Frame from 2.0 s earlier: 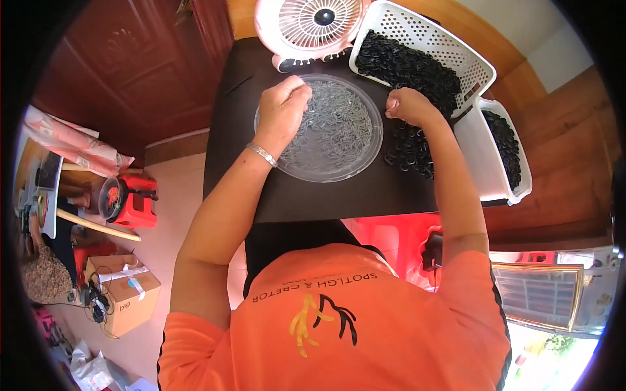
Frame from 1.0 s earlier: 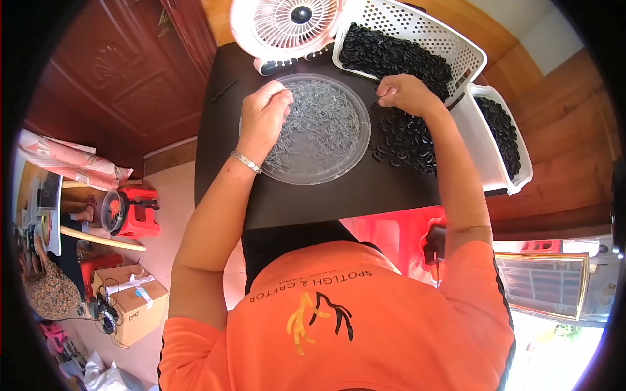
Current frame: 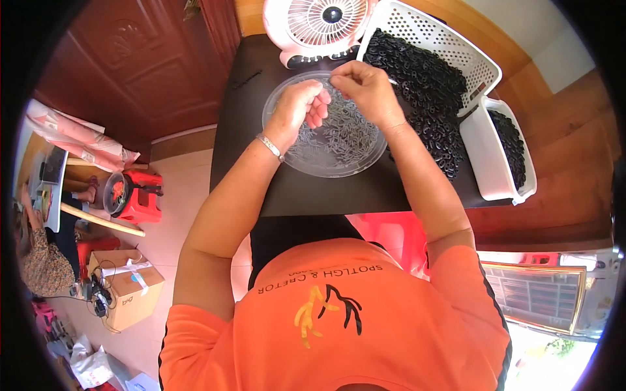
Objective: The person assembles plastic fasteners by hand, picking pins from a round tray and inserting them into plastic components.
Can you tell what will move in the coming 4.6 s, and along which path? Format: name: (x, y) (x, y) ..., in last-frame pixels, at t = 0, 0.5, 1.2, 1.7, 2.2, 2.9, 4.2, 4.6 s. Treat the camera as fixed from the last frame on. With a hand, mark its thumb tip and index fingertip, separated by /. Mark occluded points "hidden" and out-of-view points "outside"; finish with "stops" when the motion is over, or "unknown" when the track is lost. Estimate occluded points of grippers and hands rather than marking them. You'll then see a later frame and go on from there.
black plastic ring piece: (331, 79) (319, 88) (310, 90) (307, 85) (323, 94) stops
small metal pin: hidden hidden hidden hidden (336, 85) (325, 96) stops
left hand: (318, 85)/(324, 101) (316, 87)/(320, 100) (307, 88)/(309, 98) (305, 87)/(308, 95) (323, 98)/(324, 102) (322, 95)/(323, 106) (317, 93)/(319, 103) (317, 96)/(316, 104)
right hand: (335, 80)/(335, 79) (325, 90)/(322, 84) (334, 106)/(336, 96) (337, 115)/(339, 111) (340, 86)/(346, 101) (328, 96)/(330, 105) (325, 100)/(326, 107) (331, 94)/(333, 103)

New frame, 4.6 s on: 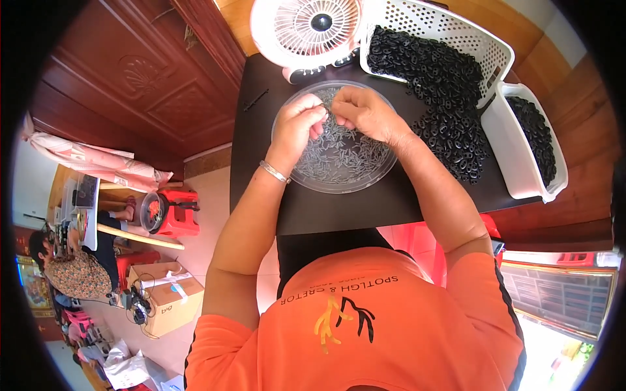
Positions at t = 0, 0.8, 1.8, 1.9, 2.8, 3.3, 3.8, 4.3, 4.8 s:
right hand: (335, 106)/(340, 115) (330, 111)/(332, 118) (330, 103)/(339, 121) (330, 105)/(338, 122) (336, 112)/(340, 122) (338, 114)/(343, 119) (355, 87)/(360, 104) (335, 99)/(343, 116) (337, 100)/(347, 116)

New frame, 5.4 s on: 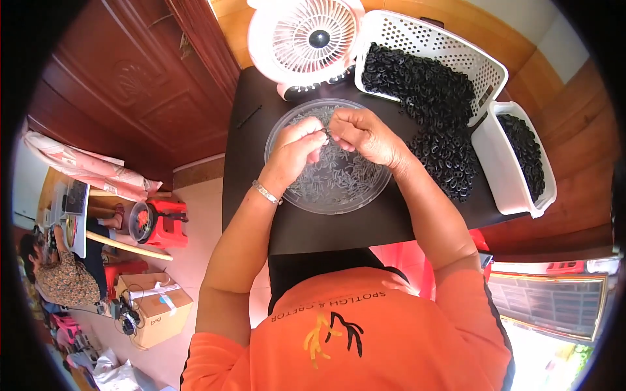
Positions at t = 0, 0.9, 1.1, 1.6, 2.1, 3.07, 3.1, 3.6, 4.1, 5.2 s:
black plastic ring piece: (326, 131) (323, 129) (322, 131) (307, 124) (308, 122) (317, 124) (318, 126) (321, 129) (308, 127) (331, 147)
black plastic fastener cover: hidden hidden hidden hidden (408, 144) (370, 119) (365, 118) (330, 132) stops
left hand: (322, 133)/(322, 144) (322, 132)/(322, 143) (321, 133)/(319, 146) (303, 123)/(305, 134) (303, 121)/(306, 130) (310, 123)/(315, 133) (312, 124)/(317, 134) (316, 128)/(322, 136) (303, 126)/(306, 136) (326, 144)/(330, 154)
right hand: (332, 127)/(342, 141) (326, 127)/(338, 138) (327, 127)/(336, 133) (377, 92)/(378, 89) (412, 152)/(411, 140) (377, 126)/(378, 117) (369, 124)/(370, 115) (336, 138)/(330, 129) (338, 139)/(331, 131) (333, 137)/(325, 131)

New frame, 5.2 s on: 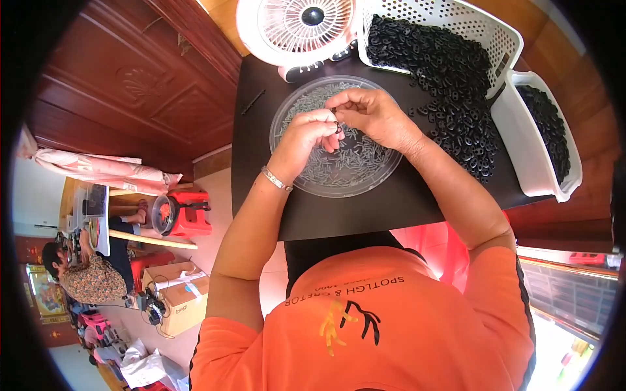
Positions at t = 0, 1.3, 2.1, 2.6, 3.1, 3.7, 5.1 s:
black plastic ring piece: (337, 126) (329, 111) (331, 111) (327, 109) (327, 111) (326, 113) (335, 113)
left hand: (332, 124)/(337, 134) (326, 115)/(327, 126) (330, 116)/(333, 128) (321, 112)/(329, 114) (321, 112)/(330, 113) (316, 108)/(329, 116) (324, 109)/(334, 118)
right hand: (339, 115)/(330, 110) (343, 104)/(333, 100) (338, 110)/(331, 105) (331, 123)/(326, 101) (331, 129)/(328, 102) (330, 129)/(326, 103) (335, 126)/(329, 108)

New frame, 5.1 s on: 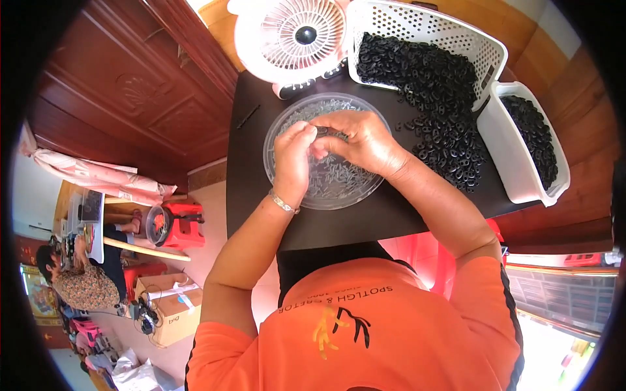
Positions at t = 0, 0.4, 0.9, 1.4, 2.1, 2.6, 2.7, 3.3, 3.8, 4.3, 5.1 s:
black plastic ring piece: (321, 131) (314, 135) (537, 77) hidden hidden hidden hidden hidden hidden hidden hidden
black plastic fastener cover: (324, 131) (315, 136) (537, 77) hidden hidden hidden hidden hidden hidden hidden hidden
black plastic ring piece: hidden hidden (323, 127) (323, 127) (319, 122) (308, 125) (308, 128) (284, 119) (285, 122) (306, 126) (288, 119)
left hand: (311, 127)/(321, 135) (305, 131)/(314, 141) (283, 114)/(293, 115) (280, 112)/(286, 116) (289, 113)/(296, 117) (305, 124)/(315, 132) (307, 126)/(316, 133) (279, 114)/(286, 125) (281, 116)/(285, 125) (301, 123)/(306, 127) (287, 118)/(292, 125)
right hand: (321, 144)/(315, 126) (316, 145)/(316, 138) (531, 73)/(539, 69) (392, 118)/(392, 110) (325, 122)/(327, 117) (315, 127)/(313, 123) (315, 129)/(312, 124) (331, 154)/(327, 146) (330, 144)/(326, 138) (311, 133)/(315, 120) (329, 153)/(325, 149)

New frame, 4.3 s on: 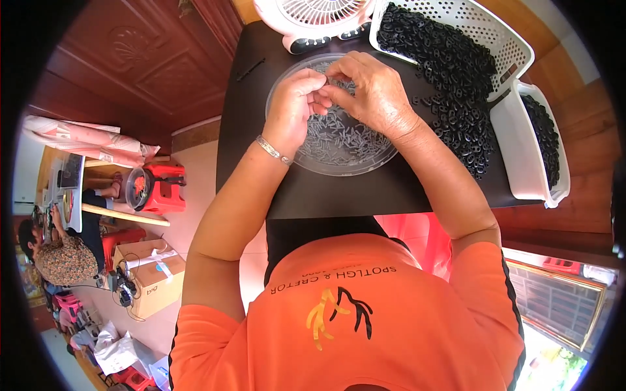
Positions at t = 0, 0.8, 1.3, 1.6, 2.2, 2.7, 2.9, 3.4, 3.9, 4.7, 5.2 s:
black plastic ring piece: (327, 80) (307, 71) (306, 69) (306, 70) (338, 83) (331, 76) (325, 75) (330, 79) (332, 83) (340, 88) (331, 80)
left hand: (319, 77)/(324, 83) (303, 71)/(308, 78) (303, 71)/(307, 78) (304, 72)/(308, 79) (336, 88)/(339, 88) (328, 80)/(333, 88) (318, 75)/(325, 82) (325, 77)/(329, 85) (328, 85)/(330, 93) (337, 93)/(336, 93) (326, 81)/(330, 89)
right hand: (330, 89)/(338, 76) (343, 115)/(339, 110) (344, 100)/(338, 96) (342, 79)/(337, 76) (337, 68)/(344, 81) (335, 73)/(337, 91) (333, 76)/(335, 88) (334, 78)/(335, 89) (335, 84)/(340, 98) (344, 78)/(349, 95) (337, 83)/(341, 92)

